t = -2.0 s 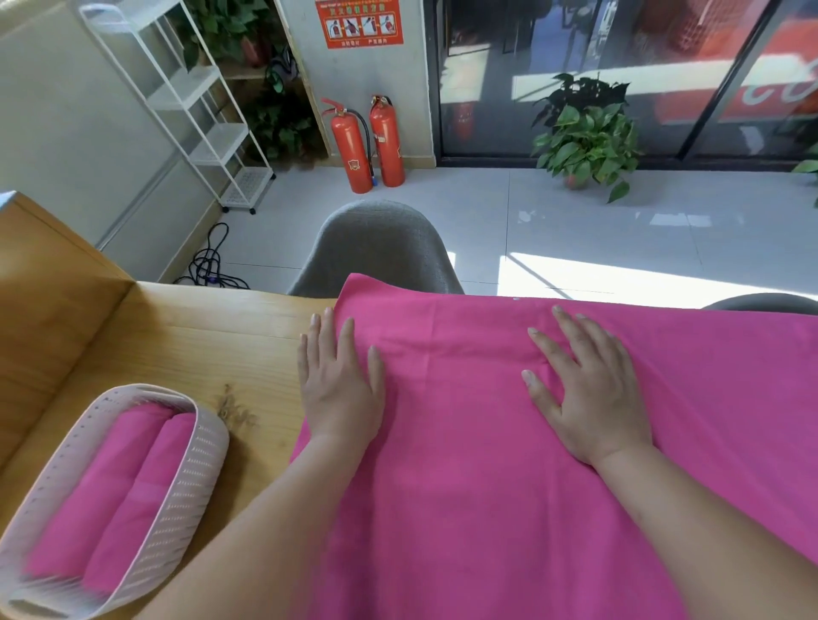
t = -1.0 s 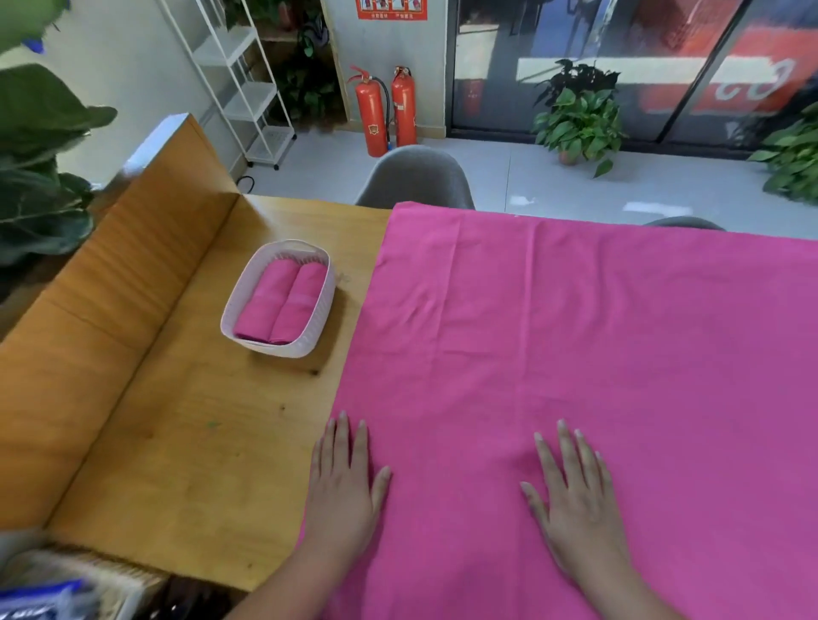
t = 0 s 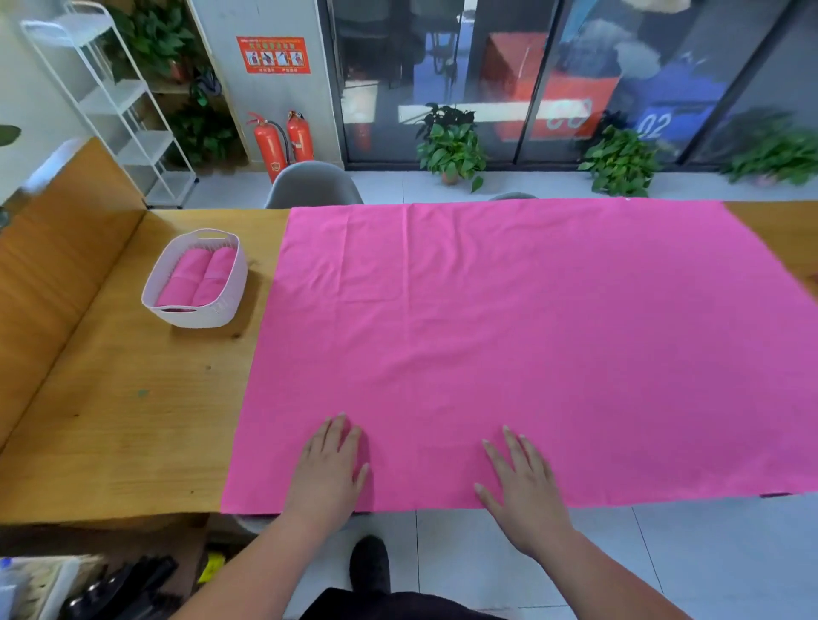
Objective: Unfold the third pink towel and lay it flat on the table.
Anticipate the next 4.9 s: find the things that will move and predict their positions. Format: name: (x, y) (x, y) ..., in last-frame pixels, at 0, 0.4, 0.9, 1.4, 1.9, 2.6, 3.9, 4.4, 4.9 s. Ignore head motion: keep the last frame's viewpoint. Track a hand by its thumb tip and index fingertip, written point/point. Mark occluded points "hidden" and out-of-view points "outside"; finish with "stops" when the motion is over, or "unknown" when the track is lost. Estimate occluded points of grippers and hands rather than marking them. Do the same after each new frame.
pink towel: (524, 332) (560, 347) (574, 333) (598, 304) (638, 316) (693, 331) (479, 304) (479, 304) (469, 307)
left hand: (365, 461)/(355, 425) (509, 483)/(495, 439) (625, 453)/(610, 409) (696, 400)/(680, 368) (747, 403)/(724, 363) (801, 460)/(758, 405) (550, 530)/(489, 502) (390, 484)/(339, 467) (323, 403)/(293, 377)
right hand: (481, 478)/(489, 435) (628, 507)/(631, 467) (731, 475)/(731, 448) (811, 441)/(815, 423) outside outside (597, 518)/(543, 460) (415, 453)/(397, 415) (373, 421)/(376, 409)

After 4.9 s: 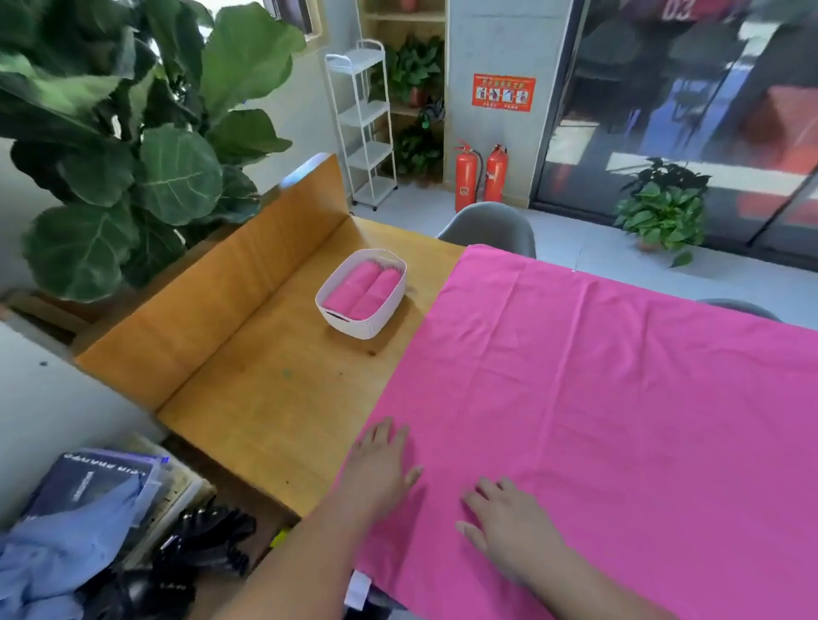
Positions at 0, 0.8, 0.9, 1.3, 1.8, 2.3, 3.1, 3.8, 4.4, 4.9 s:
pink towel: (626, 441) (560, 442) (552, 440) (543, 439) (568, 447) (599, 454) (795, 568) outside outside outside
left hand: (420, 463)/(403, 420) (377, 407)/(390, 372) (376, 407)/(390, 370) (377, 397)/(390, 370) (427, 362)/(427, 331) (405, 351)/(421, 329) (581, 317)/(559, 278) outside outside outside
right hand: (461, 519)/(469, 496) (375, 440)/(403, 416) (357, 436)/(389, 412) (366, 441)/(391, 413) (387, 442)/(405, 396) (380, 449)/(385, 419) (498, 426)/(580, 408) outside outside outside

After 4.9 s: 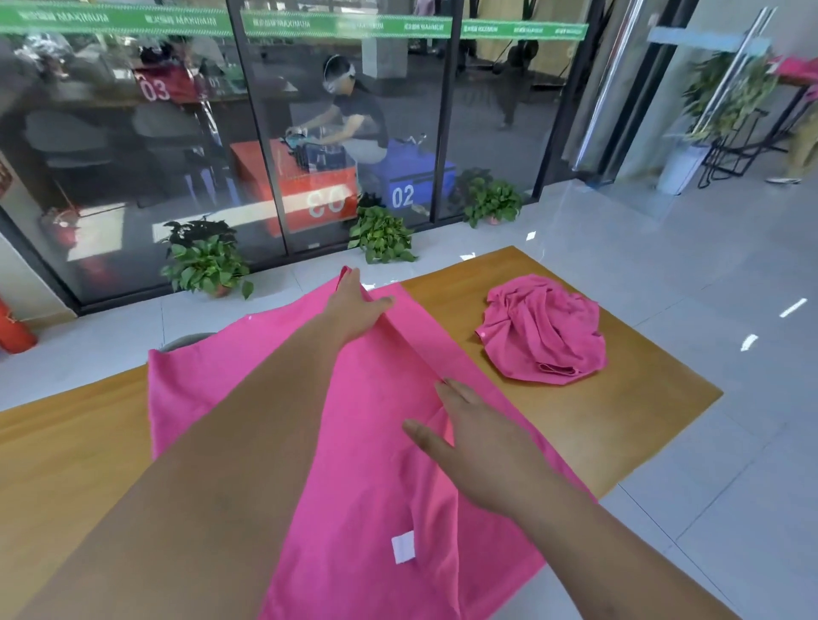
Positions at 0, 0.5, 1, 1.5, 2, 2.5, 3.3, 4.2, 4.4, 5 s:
pink towel: (351, 447) (404, 407) (389, 426) (383, 432) (403, 447) (428, 453) (432, 457) (431, 461) stops
left hand: (392, 295)/(355, 268) (459, 302)/(422, 278) (471, 433)/(455, 415) (526, 448)/(526, 458) (515, 567)/(491, 526) outside/(469, 589) outside outside outside outside/(451, 612)
right hand: (409, 418)/(439, 373) (509, 379)/(509, 357) (517, 417)/(509, 405) (558, 432)/(546, 431) (570, 457)/(561, 445) (610, 482)/(595, 479) (606, 502)/(612, 507) (608, 508)/(615, 501) (605, 506)/(609, 493) (599, 494)/(583, 473)

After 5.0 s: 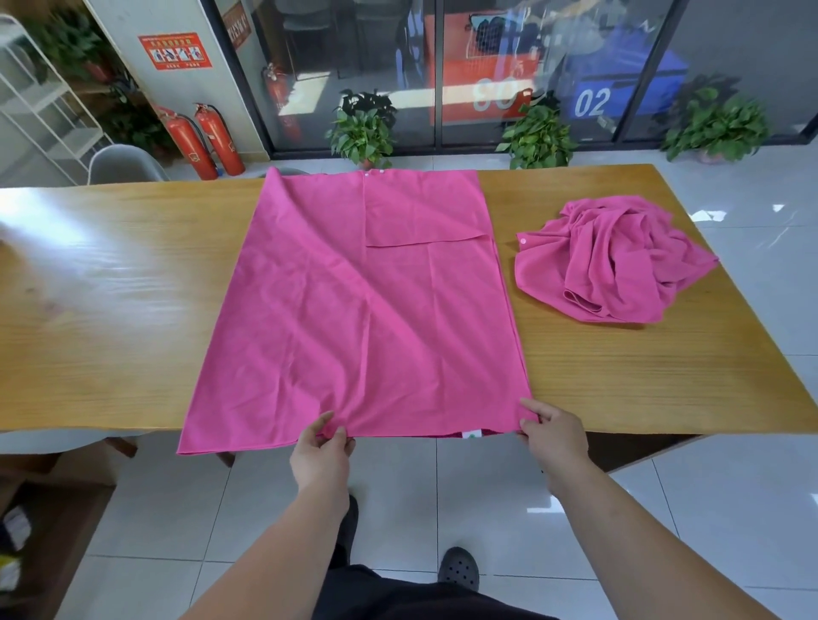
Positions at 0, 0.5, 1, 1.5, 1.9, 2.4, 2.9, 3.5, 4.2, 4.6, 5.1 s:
pink towel: (364, 304) (363, 306) (374, 308) (367, 309) (360, 309) (351, 311) (342, 304) (336, 307) (328, 324) (324, 334) (323, 324)
left hand: (340, 431)/(331, 415) (339, 427)/(311, 412) (345, 434)/(317, 413) (288, 449)/(270, 423) (195, 430)/(162, 429) (182, 436)/(180, 433) (163, 380)/(170, 349) (155, 370)/(165, 338) (132, 446)/(148, 406) (124, 476)/(141, 446) (214, 416)/(214, 389)
right hand: (525, 418)/(519, 392) (518, 389)/(515, 355) (544, 449)/(544, 412) (432, 450)/(430, 427) (380, 436)/(372, 416) (381, 440)/(376, 418) (370, 433)/(388, 400) (376, 434)/(399, 395) (354, 477)/(378, 434) (360, 497)/(367, 469) (358, 410)/(392, 390)

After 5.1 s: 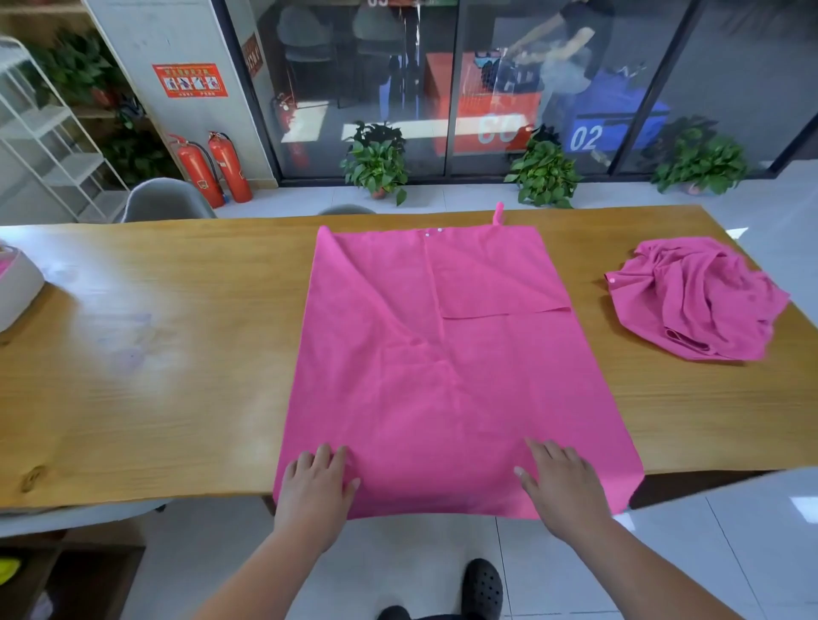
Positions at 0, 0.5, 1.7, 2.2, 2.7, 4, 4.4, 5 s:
pink towel: (450, 371) (452, 372) (449, 387) (454, 382) (455, 367) (454, 353) (459, 348) (468, 343)
left hand: (357, 475)/(345, 444) (389, 449)/(377, 406) (431, 371)/(420, 341) (434, 345)/(422, 320) (439, 307)/(427, 285) (457, 273)/(446, 273) (459, 262)/(449, 265) (445, 259)/(442, 257)
right hand: (518, 462)/(530, 436) (524, 442)/(527, 409) (515, 367)/(510, 348) (564, 307)/(559, 297) (555, 285)/(552, 275) (556, 282)/(566, 287) (561, 271)/(566, 263) (565, 239)/(569, 241)

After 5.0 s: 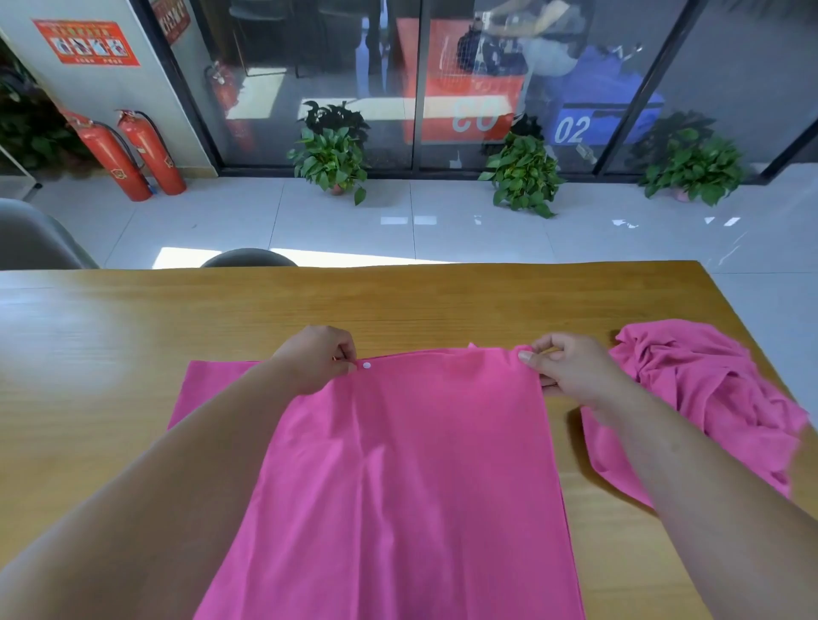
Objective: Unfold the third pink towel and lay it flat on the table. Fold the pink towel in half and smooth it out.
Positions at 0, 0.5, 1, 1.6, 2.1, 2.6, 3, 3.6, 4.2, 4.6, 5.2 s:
pink towel: (377, 505) (378, 536) (387, 511) (367, 504) (376, 545) (377, 571) (374, 553) (361, 540) (355, 537) (374, 541) (364, 549)
left hand: (354, 367)/(351, 366) (330, 368)/(333, 371) (348, 349)/(344, 352) (369, 430)/(346, 396) (365, 484)/(346, 439) (301, 487)/(287, 443) (212, 448)/(209, 417) (205, 426)/(194, 426) (196, 410)/(191, 416) (254, 470)/(249, 428) (305, 471)/(292, 427)
right hand: (521, 361)/(527, 361) (508, 371)/(513, 370) (536, 349)/(546, 357) (467, 422)/(484, 388) (487, 480)/(504, 436) (358, 471)/(376, 425) (366, 453)/(383, 412) (365, 453)/(382, 413) (364, 454)/(381, 414) (364, 452)/(381, 411) (361, 452)/(380, 407)

